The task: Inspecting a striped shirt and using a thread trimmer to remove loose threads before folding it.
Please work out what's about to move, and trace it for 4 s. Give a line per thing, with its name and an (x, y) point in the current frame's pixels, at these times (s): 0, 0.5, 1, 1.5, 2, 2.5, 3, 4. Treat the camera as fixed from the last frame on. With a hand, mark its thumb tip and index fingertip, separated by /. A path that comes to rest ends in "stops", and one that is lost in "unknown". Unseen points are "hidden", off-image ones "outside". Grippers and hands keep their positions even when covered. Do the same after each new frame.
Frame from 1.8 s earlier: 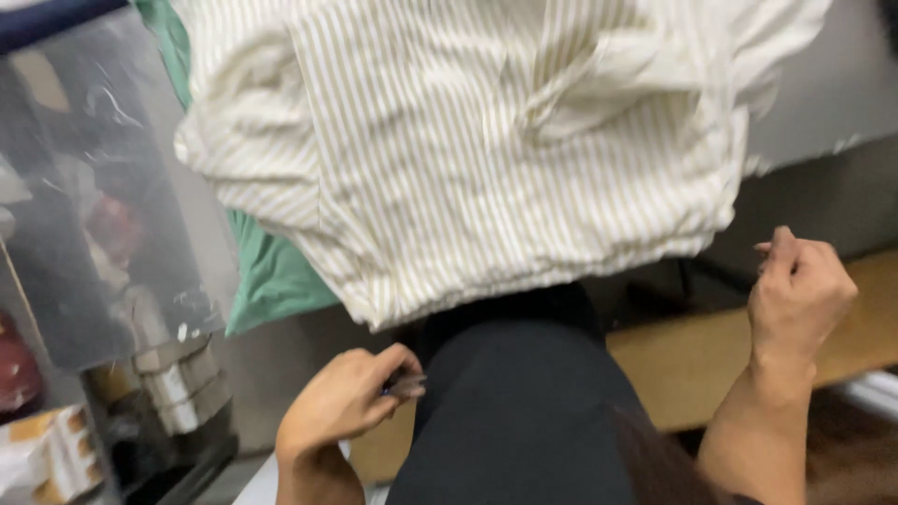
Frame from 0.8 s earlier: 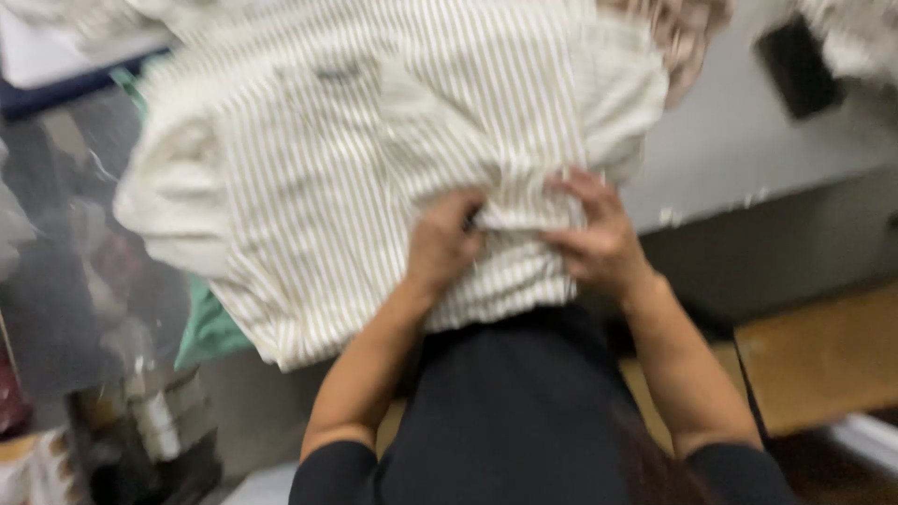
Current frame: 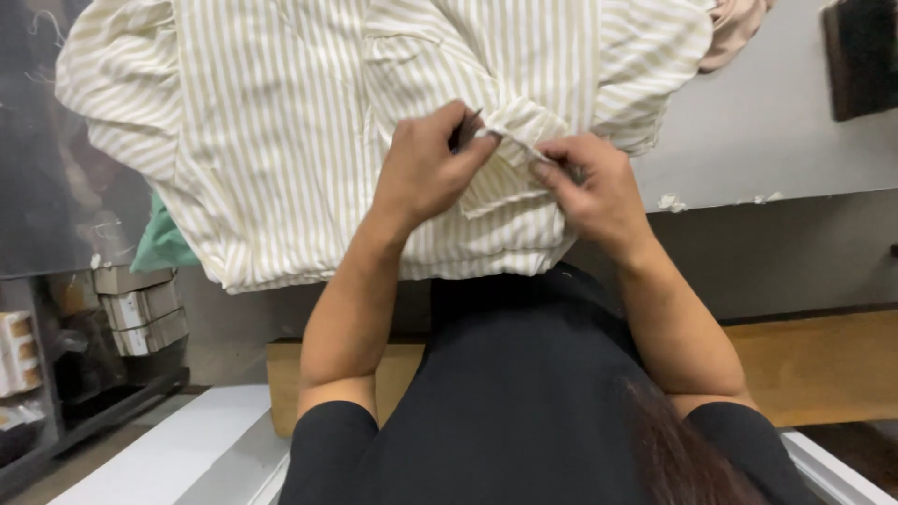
beige and white striped shirt: (337, 119) (352, 112) (352, 115) (371, 114) (353, 127) (356, 121) (375, 124) (357, 128)
thread trimmer snips: (464, 129) (529, 152) (523, 160) (337, 192) (310, 211) (103, 236) (114, 171) (136, 103)
left hand: (492, 144)/(475, 140) (555, 154)/(559, 111) (536, 160)/(548, 141) (358, 172)/(320, 148) (325, 198)/(309, 189) (94, 206)/(104, 224) (106, 151)/(134, 156) (158, 93)/(150, 101)
right hand: (535, 169)/(538, 151) (557, 146)/(550, 139) (548, 152)/(548, 136) (744, 76)/(777, 50) outside (531, 176)/(549, 98) (514, 205)/(514, 219) (314, 67)/(311, 64)

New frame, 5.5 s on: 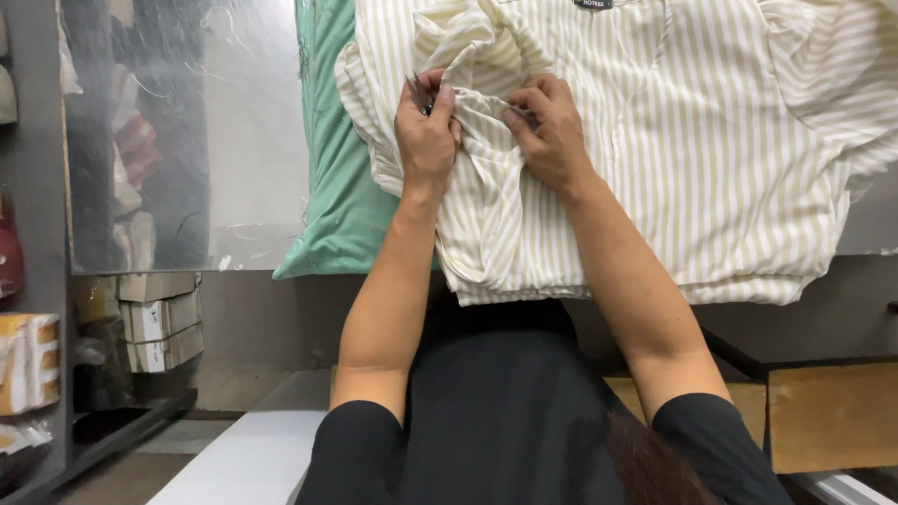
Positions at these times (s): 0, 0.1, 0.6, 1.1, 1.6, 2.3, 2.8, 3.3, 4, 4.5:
beige and white striped shirt: (617, 140) (617, 142) (630, 141) (621, 141) (629, 141) (623, 153) (609, 152) (593, 167) stops
thread trimmer snips: (424, 97) (417, 98) (429, 102) (425, 94) (417, 98) (469, 151) (468, 216) (460, 227) (468, 221) (508, 170)
left hand: (446, 84)/(448, 80) (441, 89)/(439, 81) (456, 93)/(449, 82) (442, 90)/(446, 82) (431, 90)/(437, 85) (481, 135)/(487, 105) (464, 198)/(468, 197) (469, 230)/(466, 207) (466, 228)/(470, 212) (527, 181)/(525, 155)
right hand: (505, 113)/(505, 103) (518, 112)/(517, 108) (499, 134)/(520, 140) (478, 115)/(479, 73) (506, 81)/(500, 84) (527, 131)/(523, 134) (527, 154)/(526, 165) (529, 180)/(524, 187) (525, 199)/(522, 202) (579, 198)/(573, 203)

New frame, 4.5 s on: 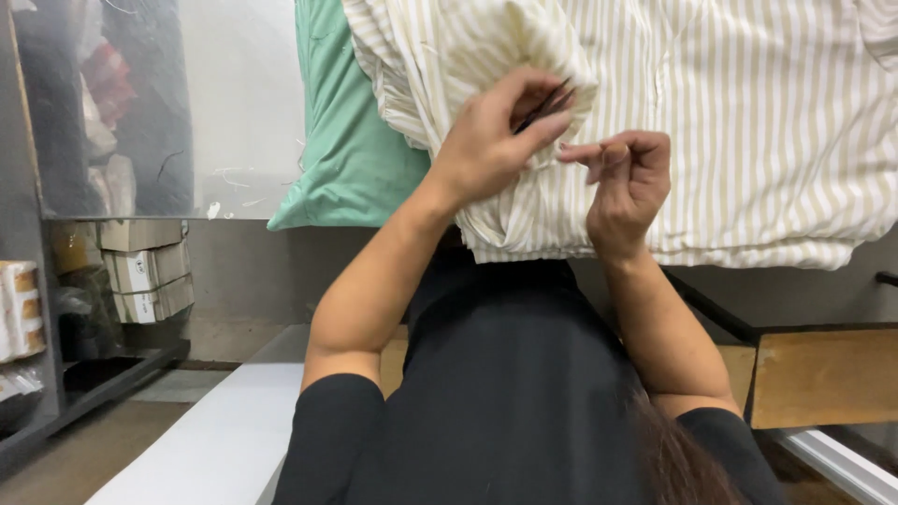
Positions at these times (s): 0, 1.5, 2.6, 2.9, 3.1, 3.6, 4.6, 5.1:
beige and white striped shirt: (652, 105) (660, 114) (642, 128) (653, 133) (652, 131) (643, 133) (627, 133) (633, 137)
thread trimmer snips: (543, 108) (547, 156) (507, 158) (508, 151) (520, 151) (485, 168) (478, 208) (476, 195)
left hand: (565, 121)/(564, 90) (562, 162)/(570, 140) (529, 163)/(515, 150) (538, 158)/(528, 144) (554, 149)/(544, 139) (498, 174)/(516, 151) (469, 177)/(486, 189) (485, 215)/(490, 168)
right hand: (623, 145)/(613, 151) (618, 260)/(614, 254) (563, 178)/(585, 160) (550, 173)/(565, 138) (541, 176)/(547, 150) (529, 166)/(526, 165) (509, 174)/(498, 177) (512, 186)/(511, 186)

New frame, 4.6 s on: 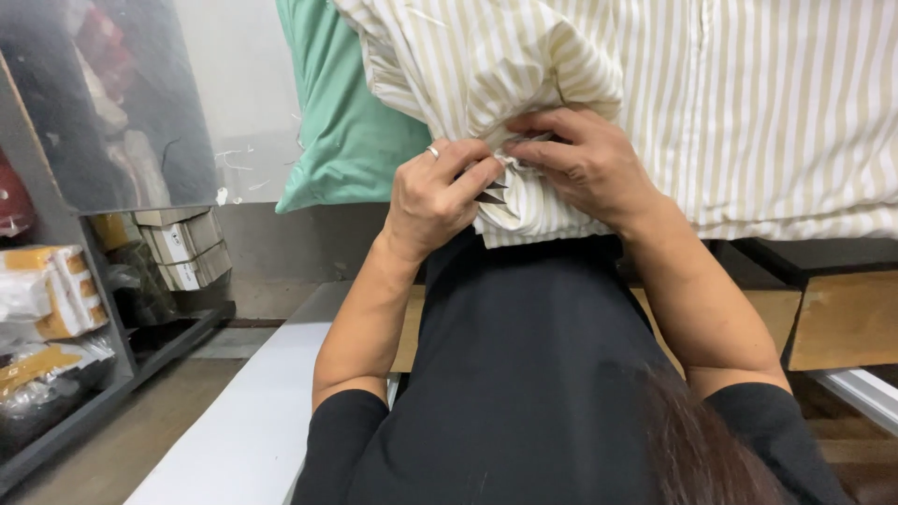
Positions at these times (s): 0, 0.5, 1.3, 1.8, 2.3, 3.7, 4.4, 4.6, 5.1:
beige and white striped shirt: (666, 91) (672, 95) (675, 100) (678, 100) (683, 104) (675, 111) (678, 111) (680, 109) (679, 122)
thread trimmer snips: (487, 192) (484, 178) (494, 163) (493, 168) (486, 170) (508, 155) (495, 186) (523, 196) (514, 193)
left hand: (475, 158)/(496, 169) (496, 199)/(498, 145) (490, 179)/(501, 151) (490, 182)/(502, 158) (506, 182)/(510, 144) (519, 166)/(520, 148) (514, 199)/(514, 161) (543, 216)/(546, 172) (532, 208)/(533, 169)
right hand: (522, 148)/(509, 151) (527, 161)/(525, 162) (534, 145)/(522, 143) (533, 142)/(521, 140) (532, 162)/(524, 155) (541, 129)/(544, 130) (596, 147)/(596, 149) (626, 170)/(620, 172) (596, 196)/(586, 196)

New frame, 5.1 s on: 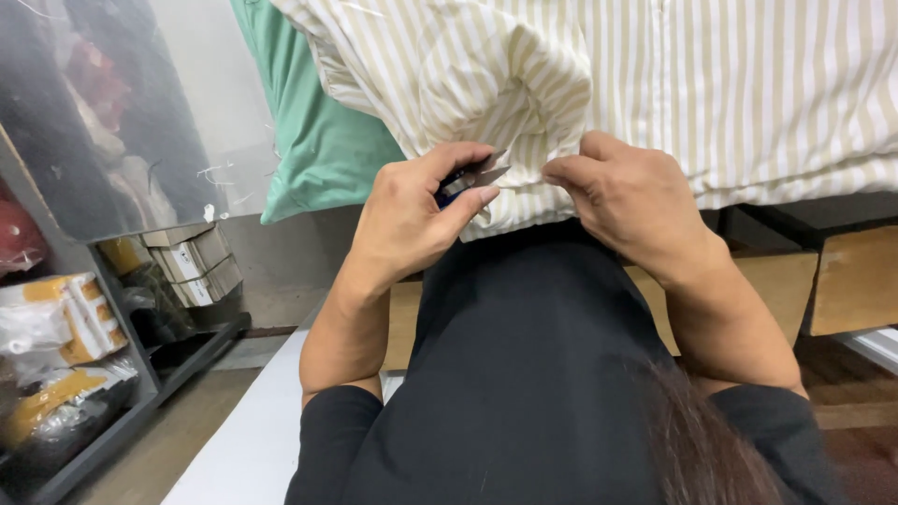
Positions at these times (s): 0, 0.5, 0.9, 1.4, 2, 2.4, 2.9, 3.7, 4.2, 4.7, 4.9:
thread trimmer snips: (471, 177) (457, 176) (478, 158) (497, 129) (487, 128) (463, 120) (467, 104) (491, 142) (483, 150) (484, 167) (518, 183)
left hand: (491, 191)/(489, 150) (478, 183)/(479, 148) (493, 167)/(495, 136) (485, 147)/(493, 124) (487, 136)/(491, 119) (482, 123)/(481, 100) (483, 108)/(487, 89) (515, 154)/(516, 112) (513, 158)/(508, 118) (510, 173)/(509, 133) (521, 203)/(530, 166)
right hand: (563, 172)/(554, 173) (541, 126)/(537, 147) (552, 109)/(550, 129) (557, 125)/(549, 136) (557, 118)/(546, 129) (498, 119)/(506, 105) (495, 109)/(499, 112) (526, 121)/(530, 117) (518, 120)/(523, 120) (528, 129)/(527, 134) (520, 134)/(525, 131)

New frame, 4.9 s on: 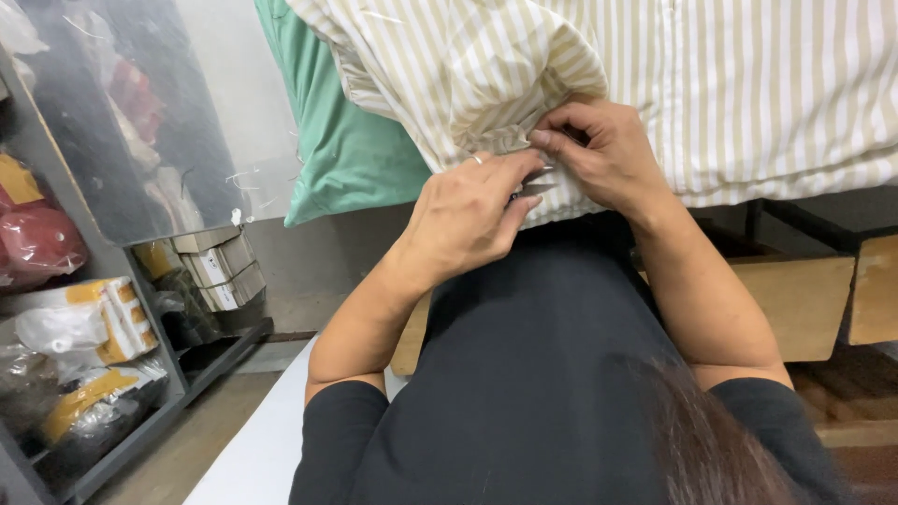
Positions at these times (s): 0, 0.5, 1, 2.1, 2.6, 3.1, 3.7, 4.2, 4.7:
beige and white striped shirt: (645, 77) (650, 77) (650, 80) (645, 84) (657, 80) (651, 88) (640, 98) (643, 88) (656, 88)
thread trimmer snips: (528, 181) (511, 179) (509, 150) (518, 151) (488, 159) (508, 182) (492, 239) (494, 243) (499, 231)
left hand: (531, 201)/(539, 165) (530, 194)/(529, 159) (527, 157)/(522, 134) (538, 161)/(542, 143) (514, 175)/(517, 135) (513, 180)/(514, 163) (485, 203)/(502, 205) (497, 207)/(504, 215) (503, 201)/(503, 207)
right hand: (530, 134)/(535, 132) (551, 116)/(551, 122) (557, 122)/(560, 128) (557, 128)/(559, 132) (631, 135)/(624, 144) (688, 281)/(715, 247) (568, 150)/(554, 127) (515, 178)/(514, 167) (537, 175)/(542, 170)

